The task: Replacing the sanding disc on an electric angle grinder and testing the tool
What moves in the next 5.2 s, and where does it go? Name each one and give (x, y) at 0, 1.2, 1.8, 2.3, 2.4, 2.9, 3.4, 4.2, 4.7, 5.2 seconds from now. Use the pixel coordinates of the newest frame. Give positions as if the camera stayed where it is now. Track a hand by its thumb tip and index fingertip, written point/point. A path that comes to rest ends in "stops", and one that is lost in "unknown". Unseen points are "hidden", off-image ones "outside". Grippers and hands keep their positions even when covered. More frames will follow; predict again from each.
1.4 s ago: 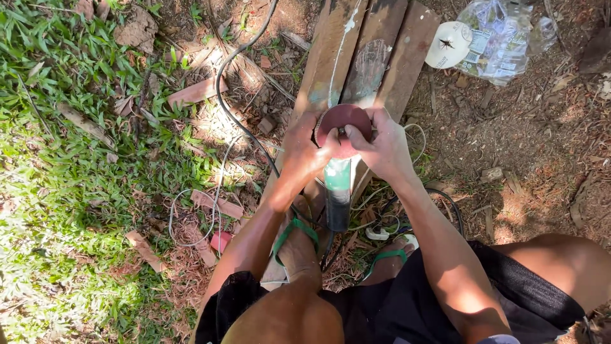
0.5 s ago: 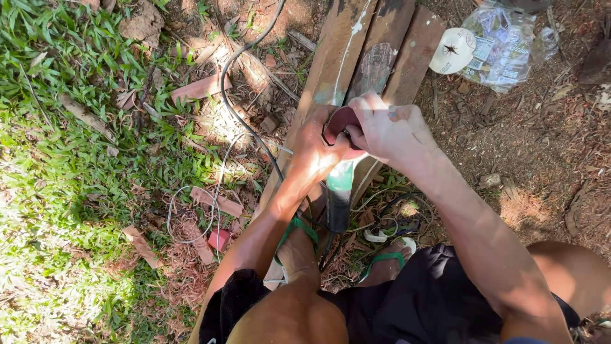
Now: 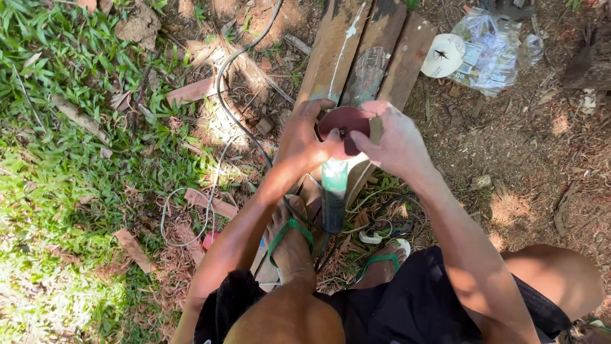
left hand: (336, 133)/(335, 104) (335, 131)/(340, 112) (341, 128)/(345, 109) (336, 135)/(327, 121) (337, 133)/(326, 124) (337, 138)/(326, 129) stops
right hand: (354, 128)/(364, 107) (348, 137)/(357, 119) (350, 132)/(361, 118) (349, 133)/(354, 128) (347, 131)/(351, 129) (340, 136)/(342, 133) (354, 129)/(355, 131) (352, 130)/(353, 130) (350, 129)/(350, 130) (347, 129)/(348, 128)

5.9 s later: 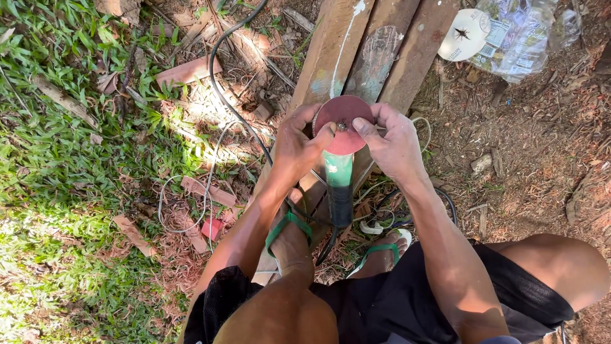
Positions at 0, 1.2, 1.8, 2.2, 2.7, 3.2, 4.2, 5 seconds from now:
green and black angle grinder: (338, 173) (332, 174) (331, 174) (327, 175) (327, 178) (324, 179) stops
metal lock nut: hidden (410, 138) (384, 133) (374, 129) (332, 130) (332, 132) (335, 134) (338, 132)
left hand: (335, 123)/(334, 105) (329, 128)/(326, 121) (324, 128)/(323, 123) (325, 128)/(324, 123) (326, 130)/(323, 124) (325, 130)/(321, 125) (327, 129)/(324, 126) (324, 129)/(316, 127)
right hand: (354, 121)/(358, 121) (404, 150)/(410, 124) (380, 143)/(385, 120) (375, 133)/(384, 120) (328, 140)/(332, 136) (326, 141)/(330, 125) (324, 141)/(343, 133) (330, 139)/(346, 134)

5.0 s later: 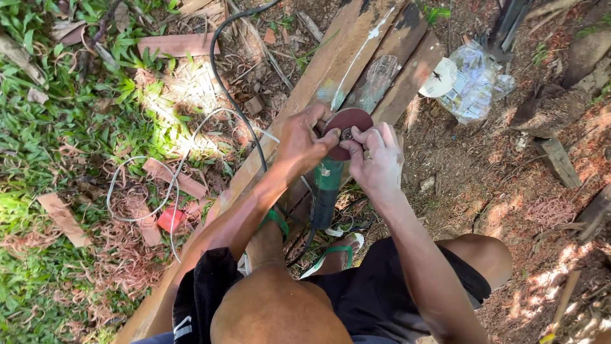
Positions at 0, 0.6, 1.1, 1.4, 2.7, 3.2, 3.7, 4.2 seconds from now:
green and black angle grinder: (327, 177) (326, 176) (327, 178) (329, 180) (337, 178) (340, 169) (346, 181) (337, 180)
left hand: (338, 130)/(331, 127) (333, 133)/(325, 129) (335, 131)/(328, 128) (338, 141)/(335, 121) (345, 166)/(323, 128) (350, 161)/(325, 120) (343, 157)/(329, 126) (346, 165)/(324, 131)
right hand: (338, 140)/(354, 138) (332, 146)/(353, 127) (340, 138)/(353, 134) (338, 142)/(353, 139) (343, 138)/(354, 137) (344, 126)/(353, 132) (358, 130)/(359, 146) (356, 146)/(368, 145)

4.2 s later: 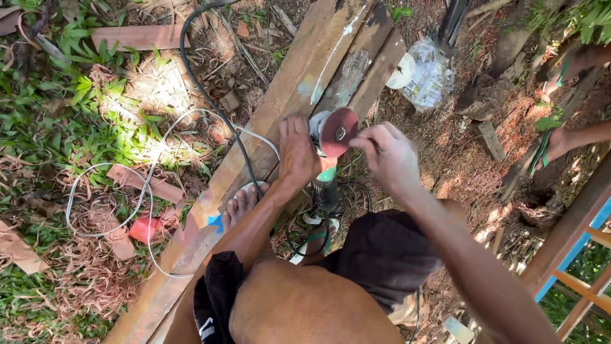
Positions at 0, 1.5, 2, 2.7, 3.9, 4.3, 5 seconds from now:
green and black angle grinder: (326, 173) (330, 169) (326, 169) (326, 168) (325, 154) (364, 139) (389, 204)
maroon sanding disc: (339, 132) (338, 129) (328, 125) (335, 124) (333, 103) (387, 75) (469, 141)
metal lock nut: (341, 133) (340, 131) (337, 129) (336, 124) (333, 103) (388, 74) (469, 141)
left hand: (332, 158)/(311, 127) (335, 159)/(312, 124) (336, 157)/(309, 123) (331, 155)/(309, 123) (350, 140)/(321, 105) (398, 130)/(377, 99) (439, 207)/(436, 127)
right hand: (349, 140)/(359, 140) (357, 133)/(355, 149) (339, 133)/(343, 128) (349, 127)/(356, 120) (310, 182)/(329, 166) (332, 183)/(363, 169) (419, 182)/(493, 107)

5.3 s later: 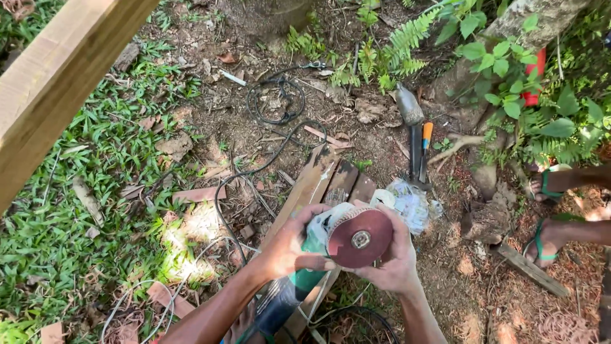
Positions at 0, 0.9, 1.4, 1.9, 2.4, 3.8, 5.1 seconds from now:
green and black angle grinder: (305, 275) (315, 232) (326, 231) (319, 233) (295, 257) (296, 251) (309, 246)
maroon sanding disc: (361, 239) (346, 220) (355, 221) (346, 219) (331, 212) hidden (337, 234)
metal lock nut: (361, 239) hidden hidden hidden (332, 212) hidden hidden
left hand: (330, 269)/(335, 210) (319, 245)/(319, 202) (309, 245)/(331, 208) (324, 244)/(323, 206) (318, 239)/(306, 209) (318, 249)/(307, 215) (310, 259)/(310, 220)
right hand: (350, 270)/(378, 207) (352, 259)/(378, 198) (374, 211)/(367, 192) (359, 205)/(356, 190) (365, 228)/(360, 191) (324, 218)/(326, 192) (349, 206)/(328, 209)

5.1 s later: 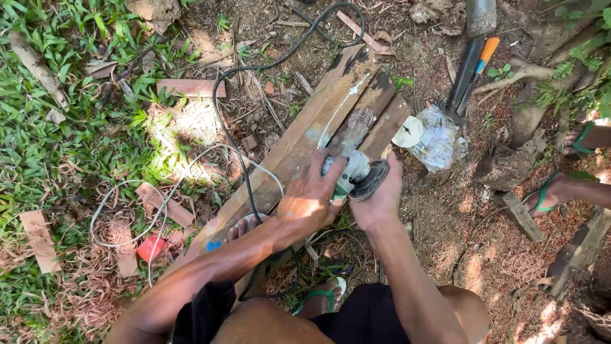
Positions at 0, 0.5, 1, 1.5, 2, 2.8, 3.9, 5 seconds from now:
green and black angle grinder: (334, 189) (337, 195) (306, 196) (312, 203) (307, 203) (318, 178) (324, 168) (259, 115)
maroon sanding disc: (369, 181) (374, 188) (353, 161) (355, 168) (345, 162) (348, 134) (361, 108) (238, 50)
metal lock nut: hidden hidden (353, 161) (355, 168) (345, 162) (348, 133) (363, 108) (238, 47)
left hand: (333, 204)/(343, 160) (336, 206)/(349, 163) (339, 194)/(333, 155) (339, 200)/(337, 158) (328, 191)/(327, 155) (335, 158)/(330, 146) (338, 160)/(300, 111) (251, 87)/(254, 86)
right hand: (396, 151)/(364, 147) (373, 195)/(391, 156) (428, 161)/(387, 148) (377, 167)/(373, 164) (364, 166)/(362, 162) (379, 153)/(365, 152) (331, 227)/(299, 205) (305, 165)/(292, 166)

